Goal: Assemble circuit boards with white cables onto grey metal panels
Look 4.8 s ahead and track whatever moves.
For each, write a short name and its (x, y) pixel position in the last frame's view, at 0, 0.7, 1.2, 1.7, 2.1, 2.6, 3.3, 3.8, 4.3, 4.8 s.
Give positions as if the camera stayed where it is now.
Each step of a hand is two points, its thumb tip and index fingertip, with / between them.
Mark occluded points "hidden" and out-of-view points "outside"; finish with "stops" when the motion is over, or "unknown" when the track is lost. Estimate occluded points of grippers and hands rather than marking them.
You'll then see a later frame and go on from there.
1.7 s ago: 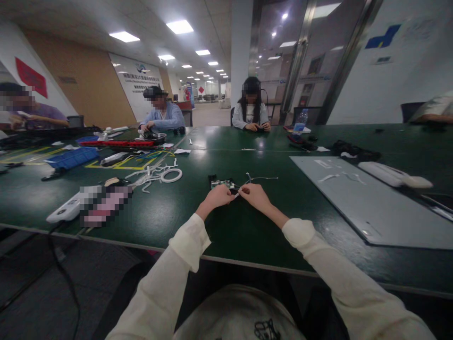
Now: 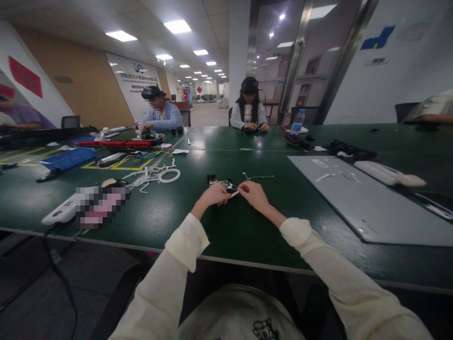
white tape strip: (325, 176) (325, 176) (325, 176) (325, 176) (315, 171) (306, 167) (195, 191) (203, 192) stops
left hand: (232, 196)/(225, 205) (234, 195)/(224, 207) (235, 197)/(225, 206) (230, 187)/(224, 197) (221, 186)/(224, 182) (218, 184)/(218, 179) stops
right hand: (240, 190)/(238, 190) (237, 192)/(237, 193) (250, 182)/(250, 181) (329, 178)/(341, 177) (318, 179)/(322, 175) (305, 164)/(303, 160) (203, 188)/(205, 181) (313, 167)/(315, 164) (340, 178)/(343, 181) (336, 176)/(340, 173)

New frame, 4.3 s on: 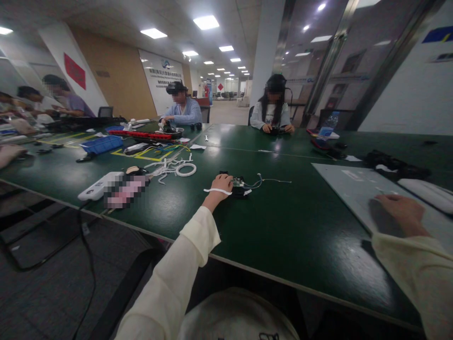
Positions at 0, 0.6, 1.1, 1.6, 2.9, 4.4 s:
white tape strip: (386, 194) hidden hidden (374, 162) (222, 184) (223, 185)
right hand: (377, 195)/(380, 200) (371, 192)/(377, 190) unknown

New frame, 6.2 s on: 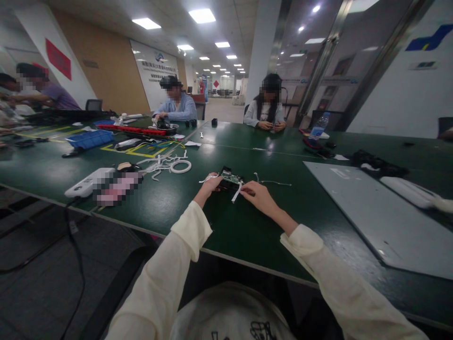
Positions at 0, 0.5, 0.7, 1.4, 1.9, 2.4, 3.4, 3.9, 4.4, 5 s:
circuit board in black frame with wires: (229, 182) (227, 176) (226, 174) (223, 169) (218, 160) (222, 161) (239, 174) (248, 185) (249, 188) (250, 189)
grey metal panel: (384, 211) (384, 211) (382, 209) (344, 204) (311, 194) (277, 199) (252, 197) stops
white tape strip: (236, 194) (235, 186) (234, 184) (230, 178) (226, 173) (228, 174) (243, 190) (252, 197) stops
white tape strip: (205, 180) (202, 179) (201, 179) (198, 180) hidden hidden (209, 181) (219, 186) (219, 191) (220, 192)
white tape strip: (213, 177) (210, 174) (208, 173) (201, 171) (196, 167) (197, 168) (214, 172) (224, 182) (225, 185) (226, 186)
right hand: (241, 192)/(239, 191) (310, 184)/(319, 183) (311, 188)/(316, 187) (291, 182)/(287, 180) (268, 185)/(263, 185) (244, 204)/(236, 204) (235, 223)/(226, 220) stops

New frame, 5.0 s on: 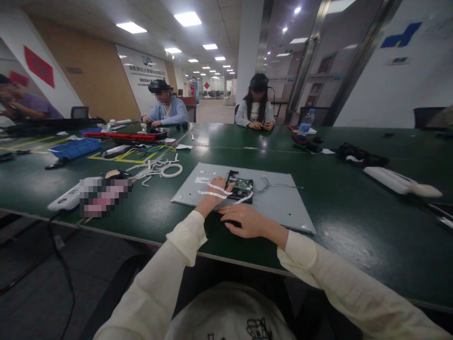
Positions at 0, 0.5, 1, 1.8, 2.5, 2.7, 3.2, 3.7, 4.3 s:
white tape strip: (243, 199) hidden hidden (245, 199) (246, 184) (247, 183) (245, 181) (235, 168) (234, 172)
white tape strip: (212, 194) (213, 195) (213, 196) (214, 195) (213, 194) (214, 194) (211, 191) (209, 173) (210, 177)
white tape strip: (218, 187) (218, 188) (219, 188) (220, 188) (219, 188) (220, 187) (219, 185) (215, 169) (214, 172)
right hand: (228, 226)/(220, 224) (230, 227)/(223, 223) (237, 204)/(230, 200) (251, 189)/(254, 195) (258, 177)/(257, 182) (259, 177)/(258, 181) (259, 176)/(258, 180) (244, 166)/(244, 169) (242, 172)/(241, 174)

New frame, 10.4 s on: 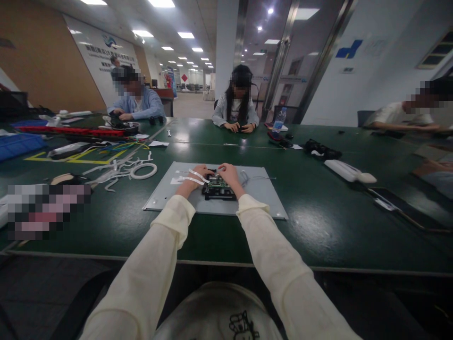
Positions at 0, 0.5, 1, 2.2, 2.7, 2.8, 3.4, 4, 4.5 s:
white tape strip: (190, 179) (189, 179) (189, 179) (197, 189) (196, 189) (203, 194) (214, 207) (217, 210) (206, 208)
white tape strip: (197, 174) (196, 175) (196, 174) (207, 183) (233, 185) (235, 185) (235, 192) (233, 196) (230, 198)
left hand: (207, 177)/(213, 175) (207, 178)/(213, 176) (204, 176)/(211, 166) (208, 175)/(211, 165) (217, 170)/(220, 175) (228, 177)/(227, 186) (230, 195)/(225, 198) (228, 198)/(225, 201) (221, 202)/(216, 204)
right hand: (220, 173)/(219, 170) (219, 169)/(215, 170) (225, 170)/(221, 168) (220, 184)/(221, 190) (245, 181)/(248, 187) (242, 182)/(244, 188) (236, 190)/(240, 193) (237, 192)/(239, 192) (242, 192)/(244, 189)

